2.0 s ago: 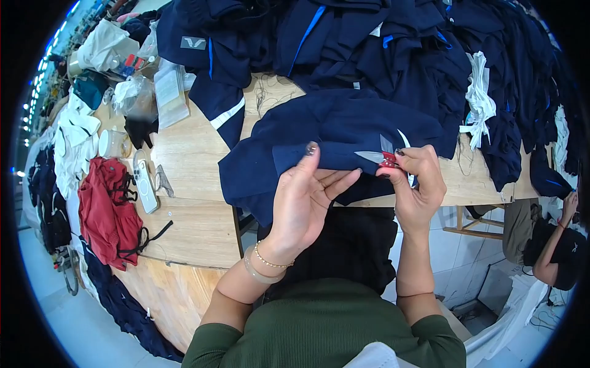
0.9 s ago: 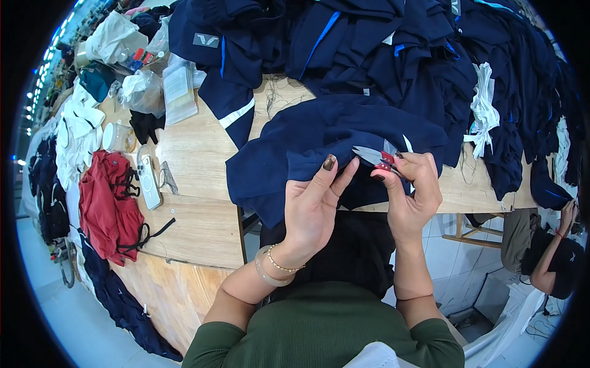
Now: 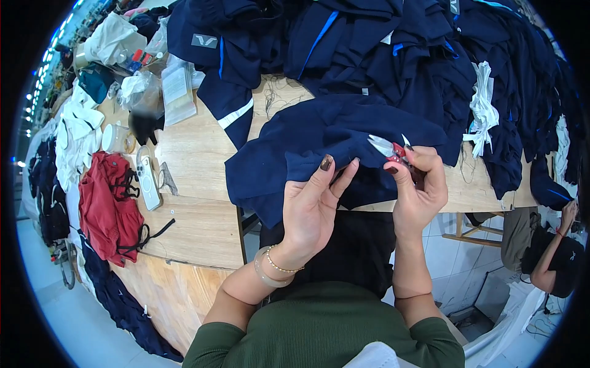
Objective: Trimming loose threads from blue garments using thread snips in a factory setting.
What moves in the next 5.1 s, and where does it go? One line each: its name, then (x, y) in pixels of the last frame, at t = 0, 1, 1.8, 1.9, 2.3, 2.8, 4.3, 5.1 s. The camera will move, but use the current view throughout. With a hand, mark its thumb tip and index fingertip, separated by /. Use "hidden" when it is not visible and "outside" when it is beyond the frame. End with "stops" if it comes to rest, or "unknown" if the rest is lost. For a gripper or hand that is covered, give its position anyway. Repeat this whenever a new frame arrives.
navy pants with white stripes: (335, 138) (334, 138) (344, 150) (343, 143) (350, 153) (347, 151) (346, 143) (339, 141)
red-handled thread snips: (395, 154) (380, 164) (395, 128) (397, 127) (398, 115) (408, 122) (407, 130) (402, 150)
left hand: (322, 163)/(341, 156) (319, 160)/(340, 159) (328, 151)/(309, 127) (342, 143)/(320, 105) (343, 146)/(353, 146) (347, 141)/(360, 147) (338, 150)/(350, 146) (331, 140)/(344, 154)
right hand: (385, 164)/(404, 160) (367, 175)/(391, 170) (380, 135)/(379, 141) (381, 134)/(376, 135) (385, 129)/(378, 125) (398, 127)/(393, 111) (386, 133)/(387, 137) (377, 149)/(376, 132)

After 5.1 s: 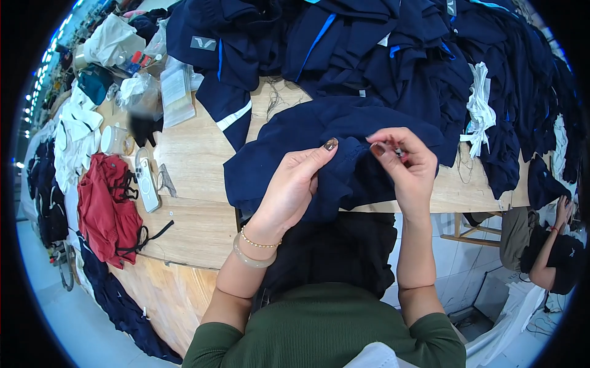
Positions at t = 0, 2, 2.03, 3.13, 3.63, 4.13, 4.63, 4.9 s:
navy pants with white stripes: (336, 143) (333, 155) (329, 155) (339, 157) (314, 113) (336, 135) (337, 133) (375, 200)
red-handled thread snips: (398, 151) (413, 136) (413, 145) (449, 134) (477, 53) (445, 163) (454, 165) (574, 193)
left hand: (328, 142)/(342, 156) (274, 149)/(277, 126) (267, 148)/(272, 127) (279, 162)/(276, 118) (171, 89)/(163, 75) (289, 169)/(277, 156) (233, 156)/(232, 143) (76, 185)/(73, 160)
right hand: (374, 151)/(373, 134) (395, 133)/(384, 130) (396, 146)/(386, 141) (436, 132)/(429, 129) (467, 61)/(449, 43) (434, 159)/(432, 158) (441, 156)/(440, 159) (557, 177)/(557, 156)

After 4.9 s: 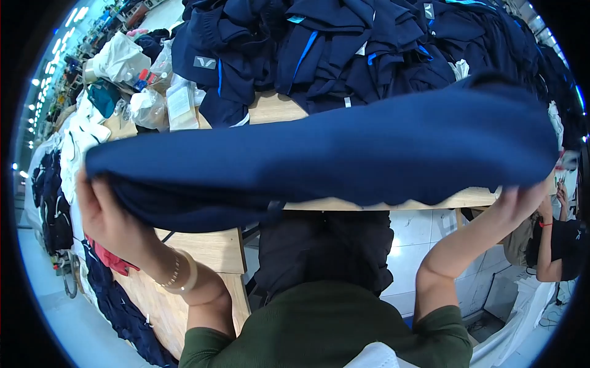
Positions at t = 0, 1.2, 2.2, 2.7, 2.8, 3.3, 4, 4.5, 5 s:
navy pants with white stripes: (332, 158) (311, 144) (326, 146) (323, 149) (319, 149) stops
red-handled thread snips: (564, 164) (411, 126) (424, 154) (421, 146) (421, 145) (415, 142) (417, 142) (407, 143) (400, 144)
left hand: (98, 170)/(97, 149) (191, 202)/(195, 199) (392, 149)/(397, 128) (381, 144)/(387, 130) (370, 127)/(375, 119) (376, 134)/(377, 130) (371, 124)/(369, 125) (367, 132)/(365, 130) (370, 161)/(373, 146)
right hand: (543, 151)/(541, 131) (393, 128)/(392, 130) (402, 153)/(396, 137) (401, 147)/(393, 134) (401, 146)/(393, 134) (399, 145)/(389, 134) (399, 143)/(396, 139) (392, 152)/(393, 156) (384, 151)/(386, 156)

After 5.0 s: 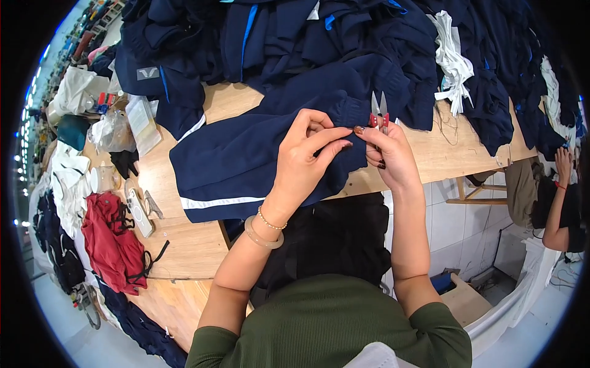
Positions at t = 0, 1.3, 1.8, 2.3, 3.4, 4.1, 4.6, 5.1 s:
navy pants with white stripes: (277, 142) (271, 144) (270, 143) hidden (299, 144) (290, 142) (307, 139) (302, 143)
red-handled thread snips: (379, 117) (366, 138) (365, 137) (363, 139) (390, 112) (404, 135) (416, 120) (411, 123)
left hand: (344, 144)/(344, 126) (325, 118)/(328, 120) (324, 117)/(327, 119) unknown
right hand: (359, 128)/(364, 134) (361, 145)/(372, 134) (360, 143)/(370, 132) (357, 144)/(367, 133) (376, 126)/(386, 116) (380, 136)/(375, 141) (402, 116)/(400, 119) (399, 120)/(397, 123)

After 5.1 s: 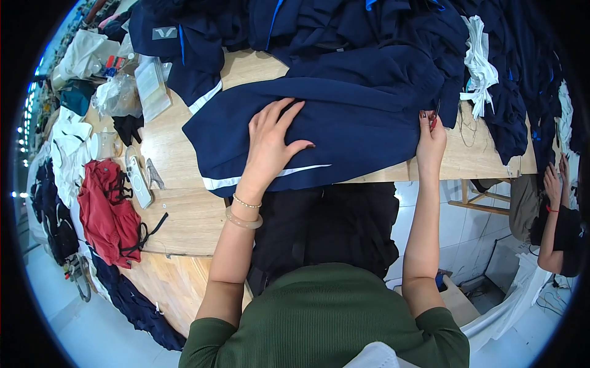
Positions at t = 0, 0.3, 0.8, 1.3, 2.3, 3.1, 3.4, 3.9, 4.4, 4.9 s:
navy pants with white stripes: (323, 121) (318, 125) (311, 125) (320, 98) (356, 120) (339, 112) (336, 113) (340, 115) (329, 114) (319, 109)
red-handled thread snips: (433, 118) (439, 121) (442, 115) (302, 124) (445, 90) (451, 94) (467, 96) (454, 126) (375, 148) (384, 133)
left hand: (307, 146)/(299, 106) (204, 160)/(190, 142) (200, 168)/(202, 165) (256, 126)/(259, 119) (367, 84)/(364, 74) (238, 75)/(257, 83) (285, 139)/(278, 125) (273, 143)/(267, 138) (264, 137)/(281, 146) (271, 133)/(279, 128)
right hand: (423, 113)/(419, 116) (427, 114)/(423, 115) (433, 113)/(431, 112) (278, 128)/(279, 118) (415, 83)/(415, 92) (425, 88)/(423, 92) (443, 87)/(440, 91) (440, 115)/(431, 124) (363, 145)/(364, 127) (363, 138)/(376, 121)

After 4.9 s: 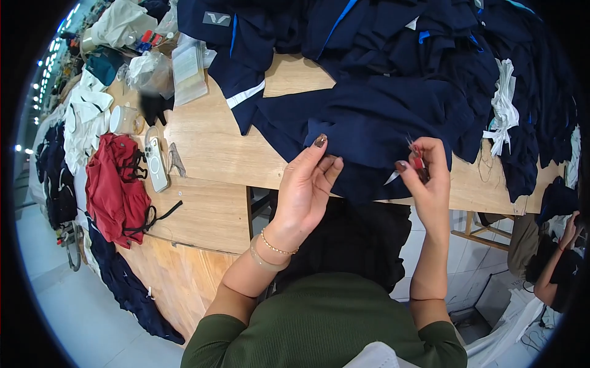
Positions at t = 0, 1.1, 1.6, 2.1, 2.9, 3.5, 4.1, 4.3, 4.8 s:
navy pants with white stripes: (364, 129) (368, 125) (368, 123) (370, 123) (371, 123) stops
red-handled thread snips: (417, 160) (400, 154) (396, 152) (385, 171) (391, 168) (385, 170) (423, 153) (410, 156) (400, 154)
left hand: (314, 143)/(323, 140) (333, 149)/(341, 142) (340, 149)/(346, 144) (341, 149)/(348, 138) (342, 150)/(350, 140) (342, 153)/(349, 141) (338, 152)/(346, 144) (340, 150)/(348, 140) (344, 149)/(351, 138)
right hand: (397, 162)/(410, 148) (388, 164)/(407, 143) (387, 159)/(401, 142) (379, 176)/(381, 175) (384, 172)/(384, 169) (380, 173)/(381, 174) (416, 160)/(418, 143) (398, 163)/(414, 143) (387, 162)/(404, 142)

